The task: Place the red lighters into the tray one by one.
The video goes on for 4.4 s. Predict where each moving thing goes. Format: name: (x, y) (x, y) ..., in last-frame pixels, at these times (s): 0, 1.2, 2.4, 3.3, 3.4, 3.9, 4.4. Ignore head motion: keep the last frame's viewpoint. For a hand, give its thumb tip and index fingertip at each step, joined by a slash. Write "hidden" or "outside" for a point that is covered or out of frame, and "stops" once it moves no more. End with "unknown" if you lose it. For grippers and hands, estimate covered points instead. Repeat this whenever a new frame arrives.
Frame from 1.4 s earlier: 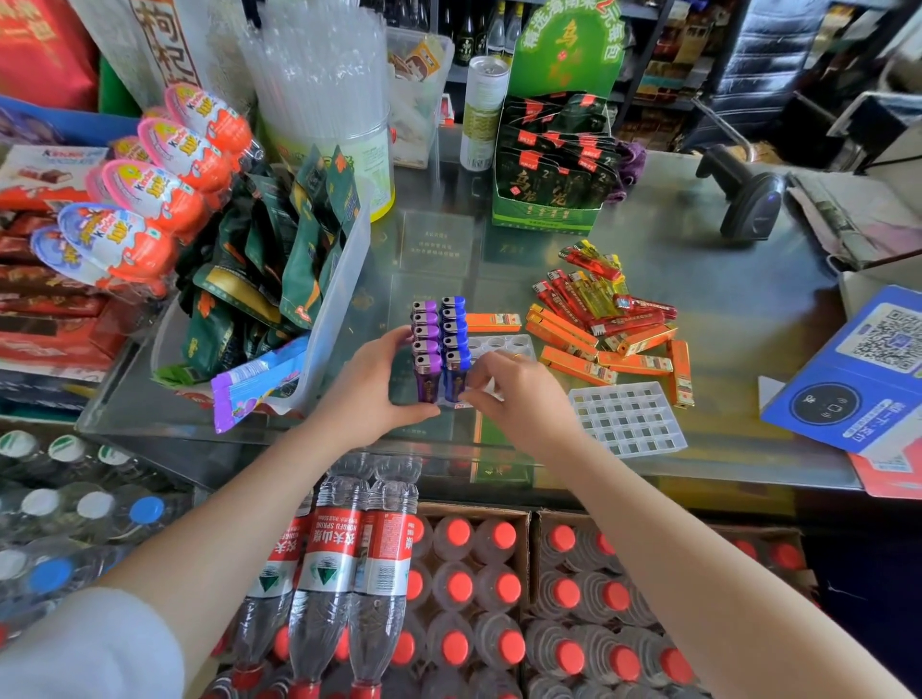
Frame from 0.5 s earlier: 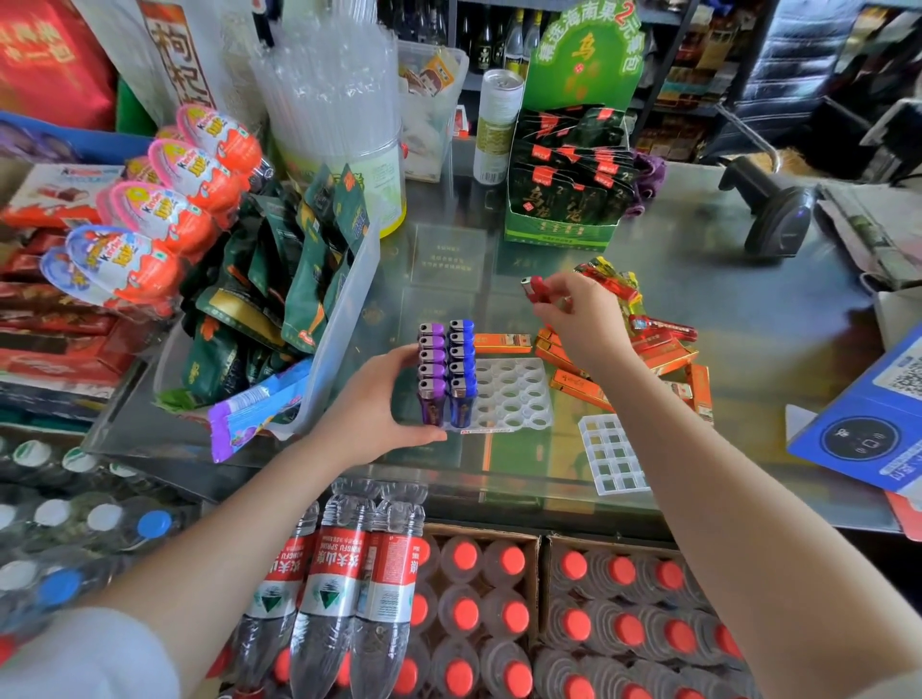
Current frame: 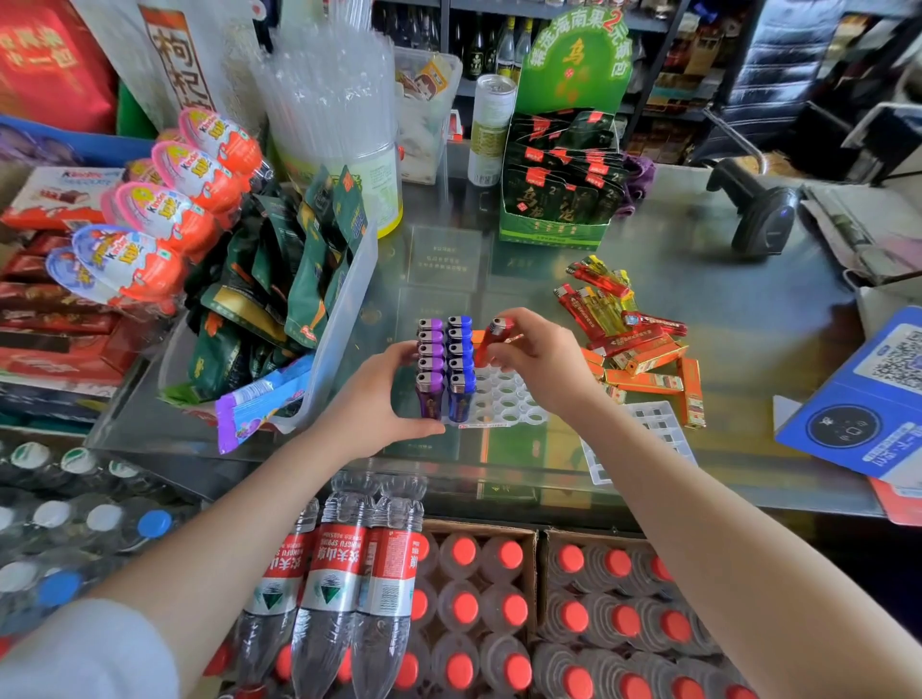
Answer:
clear round-hole lighter tray: (486, 393) (493, 398) (486, 407) (510, 396) (509, 397) (496, 406) (494, 406)
red lighter: (575, 307) (549, 301) (491, 362) (504, 344) stops
red lighter: (630, 342) (630, 342) (630, 342) (610, 339) (598, 328) (518, 370) (506, 361)
left hand: (448, 427)/(433, 346) (450, 435)/(431, 356) (453, 447)/(433, 363) (468, 427)/(454, 349) (466, 431)/(450, 353) (462, 443)/(448, 364) (466, 443)/(455, 366)
right hand: (493, 347)/(489, 333) (561, 308)/(568, 314) (493, 369)/(496, 363) (603, 341)/(590, 327) (590, 332)/(590, 316) (515, 373)/(515, 371) (500, 376)/(516, 369)

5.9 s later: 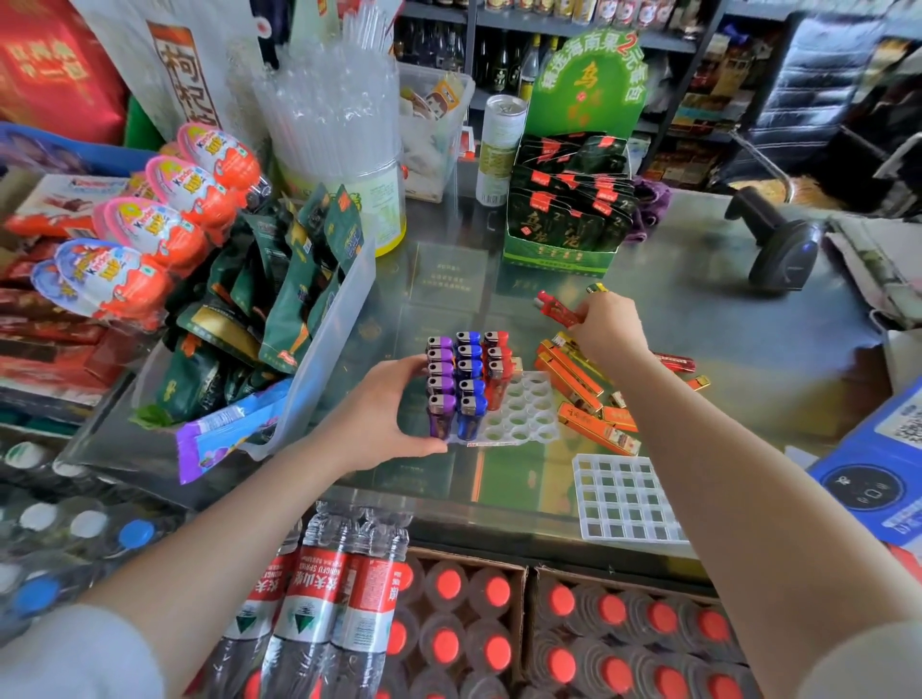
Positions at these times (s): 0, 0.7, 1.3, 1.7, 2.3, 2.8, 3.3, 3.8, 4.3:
clear round-hole lighter tray: (497, 411) (484, 438) (483, 433) (496, 428) (507, 420) (496, 427) (482, 433) stops
red lighter: (560, 311) (504, 421) (490, 424) (495, 410) stops
red lighter: (673, 363) (673, 363) (673, 363) (673, 363) (644, 354) (533, 441) (489, 449) (491, 450) (484, 447)
left hand: (451, 445)/(448, 367) (441, 472)/(431, 383) (446, 472)/(429, 417) (451, 464)/(439, 409) (467, 458)/(453, 385) (457, 469)/(436, 390) (445, 473)/(429, 404) (446, 473)/(428, 400) (440, 469)/(428, 392)
right hand: (585, 327)/(578, 326) (495, 438)/(504, 430) (486, 438)/(504, 431) (536, 412)/(533, 397) (647, 355)/(640, 343) (532, 430)/(531, 407) (492, 438)/(485, 408) (492, 447)/(485, 422) (480, 441)/(497, 415)

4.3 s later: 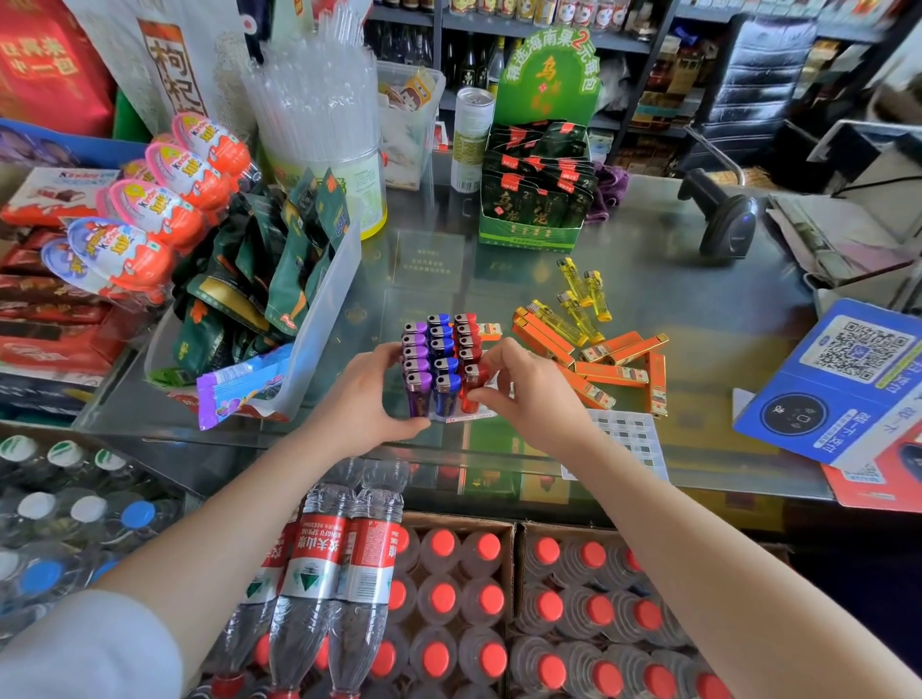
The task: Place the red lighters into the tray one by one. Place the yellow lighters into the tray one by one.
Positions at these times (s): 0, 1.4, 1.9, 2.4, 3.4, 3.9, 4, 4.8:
clear round-hole lighter tray: (467, 391) (475, 384) (475, 384) (474, 381) (483, 378) stops
yellow lighter: (558, 321) (517, 331) (495, 323) (509, 307) stops
yellow lighter: (578, 314) (578, 314) (578, 314) (571, 309) (555, 296) (516, 337) (517, 338) (516, 314)
left hand: (432, 421)/(417, 355) (438, 409)/(434, 335) (438, 411)/(436, 343) (440, 408)/(434, 340) (448, 406)/(441, 337) (448, 408)/(441, 339) (448, 409)/(441, 345) (448, 404)/(437, 330)
right hand: (467, 391)/(481, 368) (503, 343)/(518, 338) (486, 337)/(506, 335) (525, 329)/(530, 304) (537, 315)/(555, 315) (509, 353)/(522, 342) (510, 353)/(521, 336) (588, 298)/(579, 297)

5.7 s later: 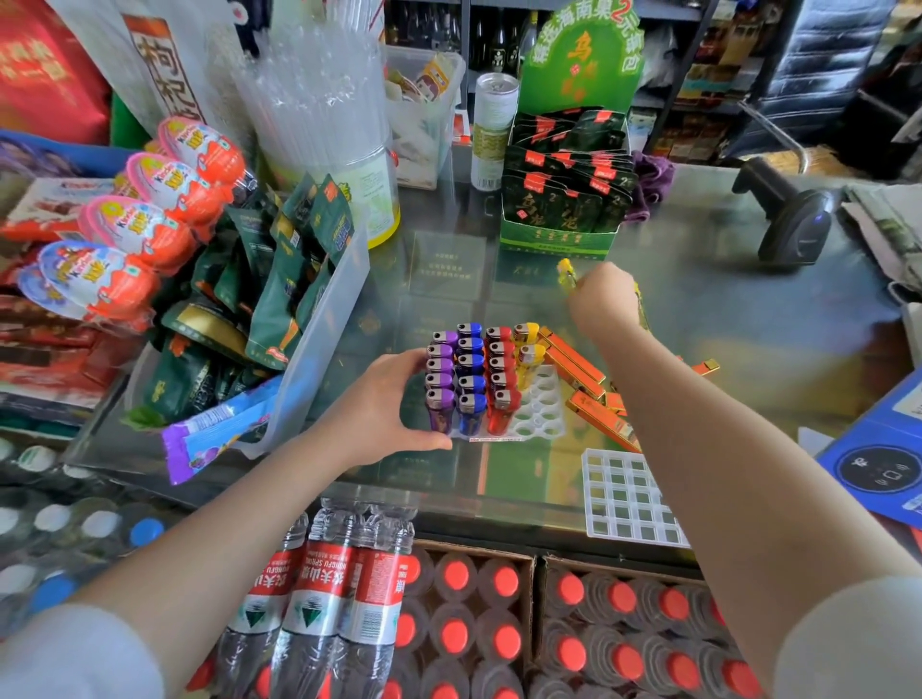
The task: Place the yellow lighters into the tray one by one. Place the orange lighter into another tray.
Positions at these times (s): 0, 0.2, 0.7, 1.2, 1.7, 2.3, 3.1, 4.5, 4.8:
clear round-hole lighter tray: (501, 406) (500, 406) (498, 409) (498, 408) (500, 403) (500, 403) (480, 425) (475, 358) (477, 278)
red lighter: (498, 336) (498, 336) (498, 336) (498, 336) (498, 336) (498, 336) (498, 336) (484, 278) (490, 210)
red lighter: (500, 350) (500, 350) (500, 350) (500, 350) (500, 350) (500, 350) (500, 350) (484, 292) (487, 219)
red lighter: (501, 365) (501, 365) (501, 365) (501, 365) (501, 365) (501, 365) (501, 365) (484, 307) (484, 230)
red lighter: (503, 382) (503, 382) (503, 382) (503, 382) (503, 382) (503, 382) (503, 382) (486, 326) (481, 242)
red lighter: (501, 412) (501, 412) (501, 412) (501, 412) (501, 412) (501, 412) (501, 412) (485, 361) (481, 278)
yellow lighter: (526, 336) (526, 336) (526, 336) (526, 336) (526, 336) (526, 336) (526, 336) (516, 280) (517, 211)
yellow lighter: (527, 365) (527, 365) (527, 365) (527, 365) (527, 365) (527, 365) (527, 365) (518, 295) (514, 224)
yellow lighter: (569, 278) (558, 277) (544, 376) (528, 370) (520, 371) (520, 371) (520, 371) (523, 310) (514, 241)
yellow lighter: (638, 303) (638, 303) (638, 303) (638, 303) (632, 296) (593, 298) (522, 408) (515, 347) (509, 269)
left hand: (453, 440)/(448, 357) (455, 439)/(452, 355) (460, 437)/(454, 365) (460, 435)/(454, 363) (464, 435)/(461, 364) (461, 434)/(459, 367) (437, 465)/(418, 381) (436, 385)/(412, 296) (405, 319)/(403, 262)
right hand: (583, 300)/(584, 305) (553, 297)/(559, 288) (533, 400)/(536, 399) (536, 397)/(550, 402) (641, 304)/(643, 289) (607, 317)/(605, 312) (520, 412)/(532, 420) (487, 397)/(505, 308) (482, 318)/(514, 245)

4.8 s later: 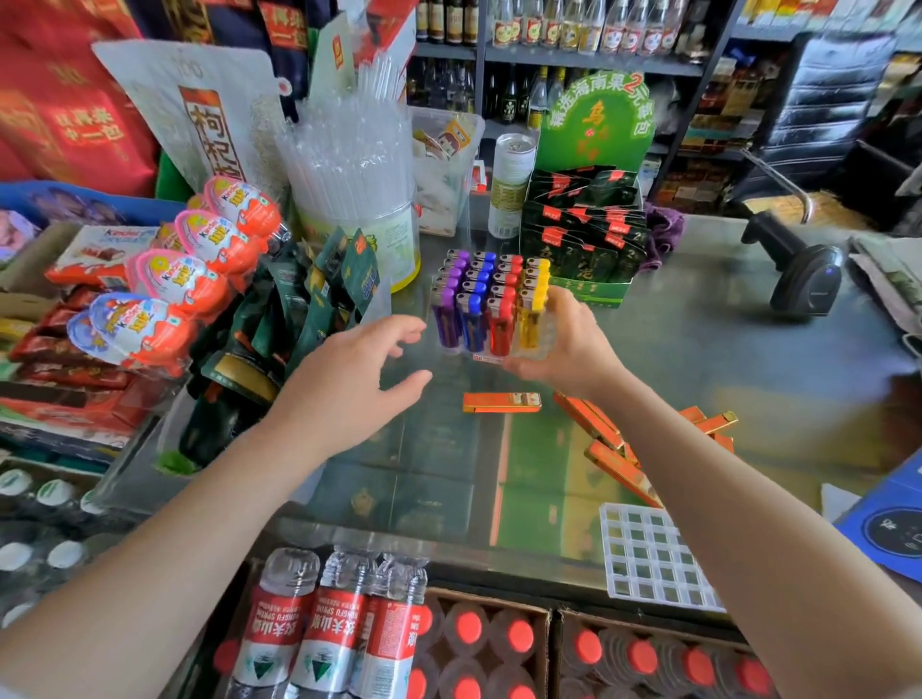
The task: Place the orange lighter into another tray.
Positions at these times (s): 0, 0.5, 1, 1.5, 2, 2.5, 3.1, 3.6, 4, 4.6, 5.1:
clear round-hole lighter tray: (497, 327) (469, 310) (464, 304) (453, 289) (455, 297) stops
white square-grid tray: (655, 558) (655, 558) (655, 558) (655, 558) (652, 552) (566, 538) (465, 476) (472, 474) (485, 480) (487, 491) (493, 485)
red lighter: (510, 262) (484, 257) (478, 249) (462, 232) stops
red lighter: (507, 271) (481, 265) (475, 257) (460, 240) stops
red lighter: (504, 281) (477, 275) (473, 267) (458, 249) stops
red lighter: (501, 293) (475, 284) (469, 276) (457, 258) stops
red lighter: (500, 326) (471, 313) (465, 304) (454, 284) stops
yellow lighter: (537, 267) (506, 267) (499, 257) (484, 236) stops
yellow lighter: (534, 278) (503, 275) (496, 267) (482, 245) stops
yellow lighter: (532, 290) (500, 284) (493, 276) (480, 254) stops
yellow lighter: (529, 320) (494, 308) (485, 298) (474, 279) stops
orange lighter: (501, 402) (501, 402) (501, 402) (501, 402) (501, 402) (501, 402) (490, 404) (483, 391) (493, 423) (454, 430) (463, 437)
left hand: (430, 370)/(429, 315) (409, 331)/(412, 307) (399, 331)/(403, 312) (394, 354)/(398, 334) (490, 506)/(494, 472) (496, 597)/(503, 469) (439, 519)/(428, 426) (441, 519)/(431, 424) (450, 522)/(447, 425) (451, 522)/(447, 436) (460, 526)/(454, 429)
right hand: (502, 366)/(532, 295) (466, 343)/(500, 287) (486, 330)/(500, 316) (481, 307)/(493, 303) (613, 577)/(617, 483) (556, 596)/(559, 494) (512, 403)/(496, 377) (493, 402)/(484, 386) (494, 412)/(481, 400) (459, 421)/(463, 423) (501, 423)/(504, 401)

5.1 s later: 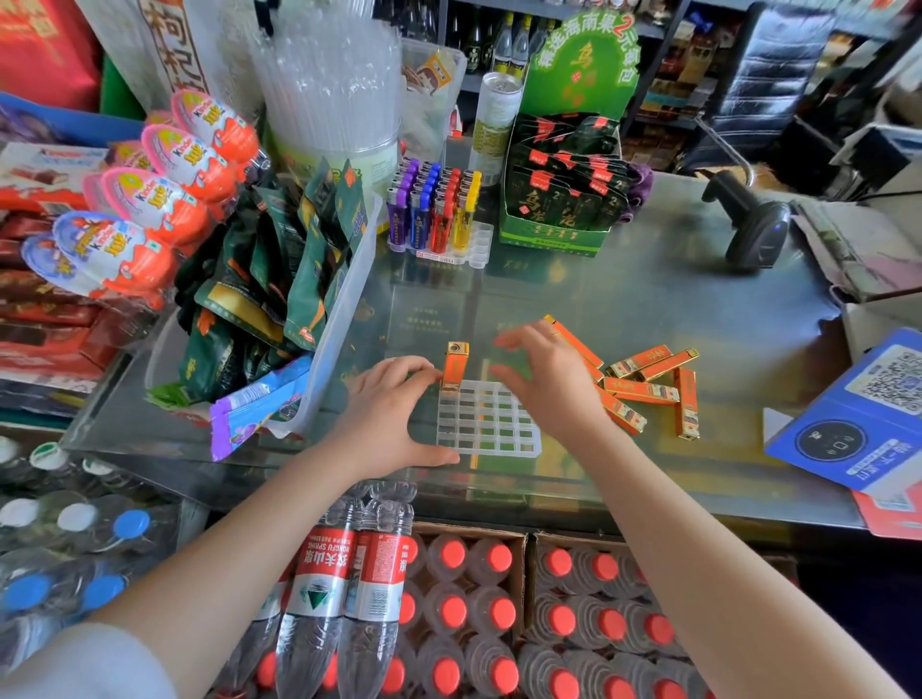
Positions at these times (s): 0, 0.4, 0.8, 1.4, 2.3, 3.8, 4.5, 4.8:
white square-grid tray: (487, 418) (500, 416) (501, 427) (505, 430) (519, 414) (490, 433) (521, 431) (529, 441)
orange lighter: (559, 347) (551, 342) (506, 357) (487, 372) (497, 367) stops
orange lighter: (575, 343) (575, 343) (575, 343) (575, 343) (563, 341) (470, 385) stops
orange lighter: (619, 411) (619, 411) (619, 411) (619, 411) (619, 411) (619, 411) (593, 403) (597, 387)
left hand: (461, 453)/(447, 368) (471, 449)/(449, 368) (474, 463)/(455, 371) (476, 462)/(466, 366) (485, 451)/(471, 359) (481, 460)/(466, 372) (491, 461)/(473, 368) (496, 467)/(478, 377)
right hand: (495, 359)/(496, 339) (563, 345)/(566, 332) (506, 360)/(507, 351) (485, 375)/(490, 372) (556, 357)/(552, 336) (472, 371)/(497, 344) (588, 399)/(586, 386) (595, 371)/(592, 360)

